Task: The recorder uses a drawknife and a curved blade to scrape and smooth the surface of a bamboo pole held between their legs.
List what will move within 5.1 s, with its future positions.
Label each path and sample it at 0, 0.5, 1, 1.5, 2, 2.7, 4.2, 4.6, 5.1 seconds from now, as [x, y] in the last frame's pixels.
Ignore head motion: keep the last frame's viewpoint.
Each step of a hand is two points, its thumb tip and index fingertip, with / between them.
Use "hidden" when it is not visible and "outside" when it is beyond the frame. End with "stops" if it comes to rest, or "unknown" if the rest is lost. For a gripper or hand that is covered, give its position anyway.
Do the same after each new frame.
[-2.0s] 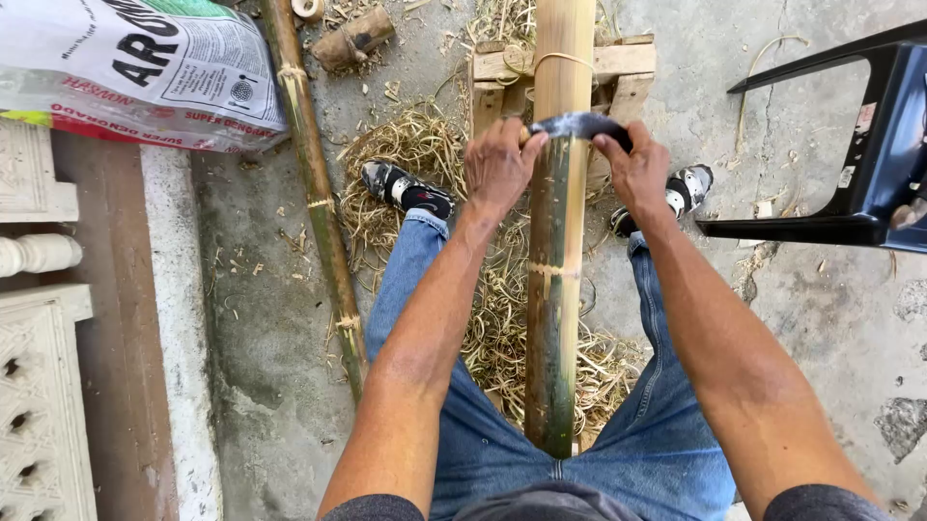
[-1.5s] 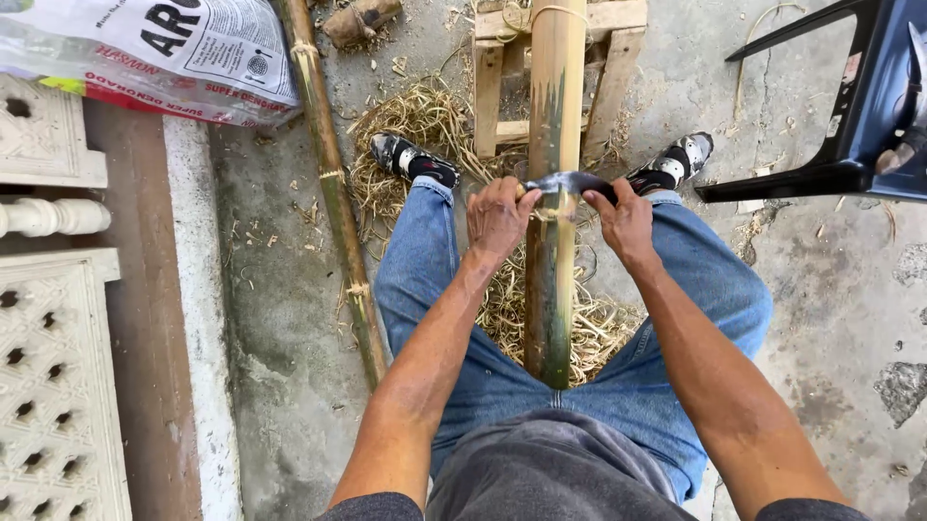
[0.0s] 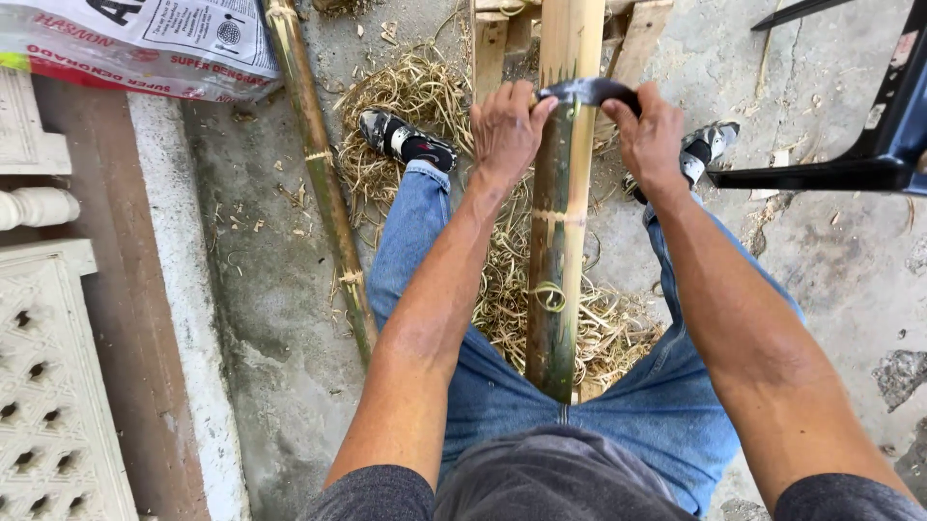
curved sickle blade with wooden handle: [582, 91] [581, 192] [563, 333] [576, 45] [584, 108] [583, 244] [572, 92] [573, 175] [552, 296]
left hand: [553, 98]/[531, 106] [556, 205]/[531, 200] [539, 336]/[520, 329] [547, 53]/[528, 61] [555, 115]/[535, 113] [557, 250]/[535, 246] [544, 104]/[527, 102] [544, 188]/[527, 176] [528, 308]/[514, 297]
right hand: [607, 100]/[625, 114] [602, 202]/[629, 208] [591, 333]/[611, 338] [605, 51]/[624, 57] [604, 115]/[632, 121] [600, 259]/[633, 266] [607, 96]/[623, 108] [603, 187]/[628, 190] [584, 314]/[604, 323]

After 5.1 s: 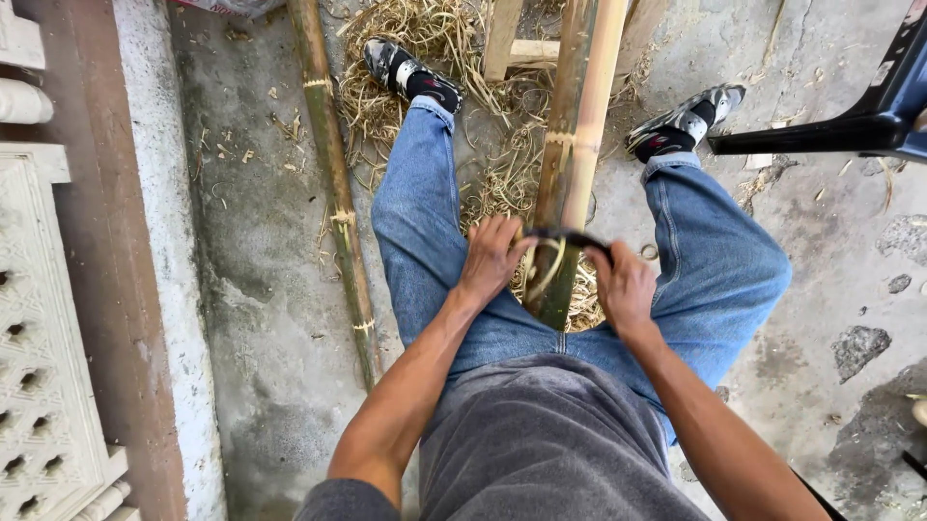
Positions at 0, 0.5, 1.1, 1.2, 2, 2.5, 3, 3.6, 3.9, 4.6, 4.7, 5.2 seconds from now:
curved sickle blade with wooden handle: [559, 236] [584, 18] [587, 86] [585, 110] [562, 236] [583, 190] [595, 145] [582, 249] [620, 135] [596, 270] [591, 283] [462, 173]
left hand: [535, 245]/[521, 238] [552, 27]/[535, 41] [559, 97]/[544, 96] [556, 118]/[541, 117] [535, 238]/[518, 241] [552, 196]/[537, 196] [568, 157]/[548, 154] [559, 258]/[538, 257] [595, 150]/[574, 142] [574, 280]/[559, 269] [564, 291]/[551, 281] [454, 233]/[462, 247]
right hand: [589, 254]/[607, 266] [618, 14]/[632, 34] [615, 95]/[641, 110] [613, 122]/[640, 136] [594, 251]/[606, 263] [611, 198]/[624, 207] [623, 158]/[636, 153] [606, 258]/[610, 256] [638, 151]/[654, 152] [618, 279]/[634, 278] [608, 297]/[620, 290] [573, 286]/[574, 271]

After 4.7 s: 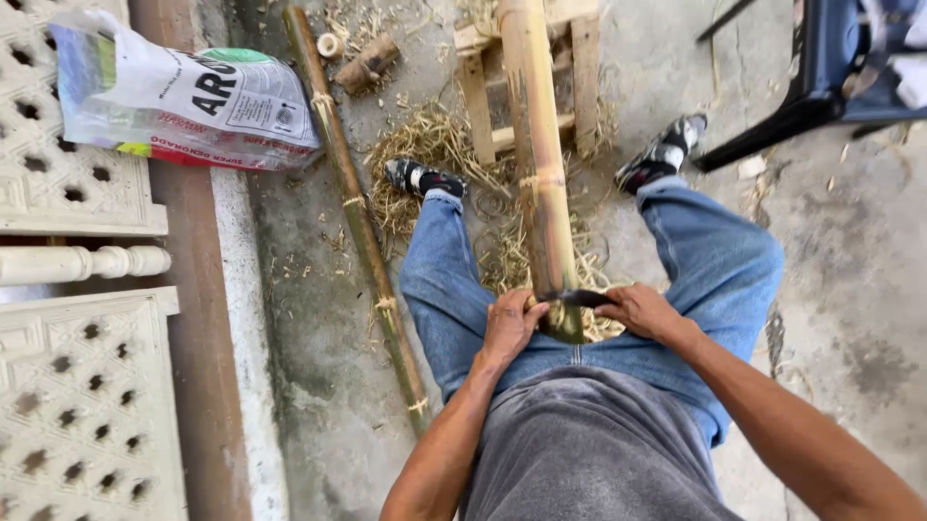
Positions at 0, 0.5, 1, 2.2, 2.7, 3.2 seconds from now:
curved sickle blade with wooden handle: [572, 297] [433, 228] [443, 234] [380, 229] [373, 229] [374, 223]
left hand: [544, 306]/[531, 300] [438, 279]/[450, 291] [440, 283]/[453, 291] [419, 270]/[400, 277] [408, 268]/[387, 274] [411, 264]/[391, 271]
right hand: [594, 308]/[608, 301] [554, 302]/[549, 287] [568, 299]/[566, 301] [702, 189]/[703, 182] [913, 103]/outside outside

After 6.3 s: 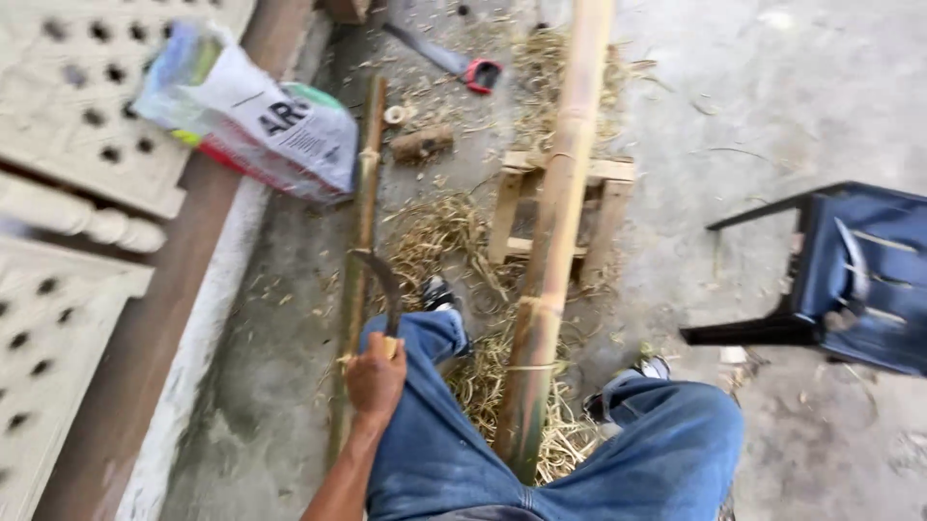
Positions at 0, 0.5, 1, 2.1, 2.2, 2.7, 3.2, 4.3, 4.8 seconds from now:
curved sickle blade with wooden handle: [390, 289] [400, 279] [385, 290] [381, 282] [382, 277] [497, 210] [569, 194] [561, 294] [549, 366]
thick partly peeled bamboo pole: [559, 210] [559, 210] [559, 210] [558, 234] [559, 238] [559, 242] [554, 262] stops
white cloth rag: hidden [863, 325] [903, 258] [866, 274] [866, 274] [866, 274] hidden hidden hidden
left hand: [405, 339]/[385, 340] [413, 329]/[394, 331] [400, 336]/[381, 337] [398, 342]/[377, 337] [397, 333]/[378, 328] [470, 249]/[470, 261] [545, 200]/[528, 210] [539, 297]/[518, 301] [531, 368]/[505, 370]

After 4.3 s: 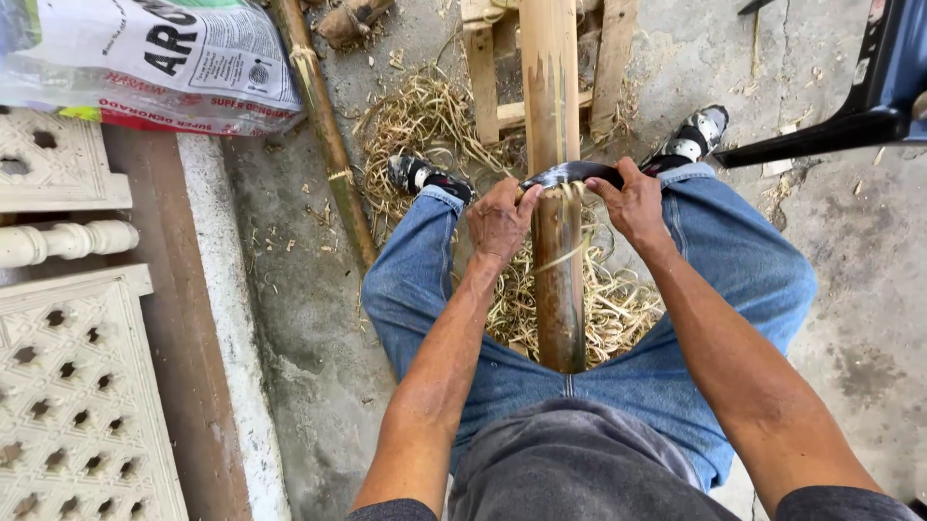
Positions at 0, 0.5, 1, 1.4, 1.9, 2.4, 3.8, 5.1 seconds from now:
curved sickle blade with wooden handle: [566, 172] [566, 258] [562, 13] [566, 83] [578, 181] [579, 320] [574, 186] [551, 81]
left hand: [539, 187]/[516, 197] [545, 271]/[517, 278] [536, 36]/[506, 50] [543, 102]/[514, 112] [557, 196]/[529, 204] [561, 316]/[538, 314] [555, 200]/[530, 206] [529, 99]/[503, 106]
right hand: [587, 181]/[617, 181] [591, 270]/[605, 271] [583, 26]/[597, 25] [589, 92]/[608, 98] [599, 188]/[621, 189] [612, 316]/[614, 313] [597, 189]/[611, 191] [572, 92]/[582, 88]

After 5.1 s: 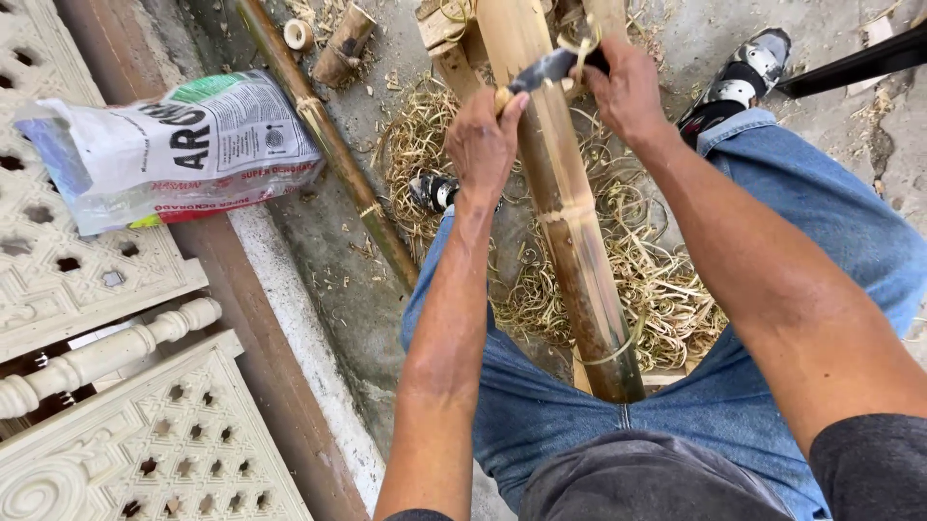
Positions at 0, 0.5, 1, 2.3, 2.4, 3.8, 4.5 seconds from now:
curved sickle blade with wooden handle: [547, 68] [586, 175] [622, 317] [611, 295] [595, 252] [515, 21] [571, 224]
left hand: [526, 99]/[501, 112] [568, 201]/[541, 207] [606, 333]/[579, 332] [595, 321]/[575, 319] [576, 283]/[558, 285] [495, 36]/[480, 43] [552, 244]/[532, 248]
right hand: [575, 71]/[587, 62] [618, 171]/[635, 167] [649, 304]/[647, 295] [642, 294]/[650, 291] [627, 251]/[631, 247] [548, 9]/[556, 3] [602, 227]/[631, 230]

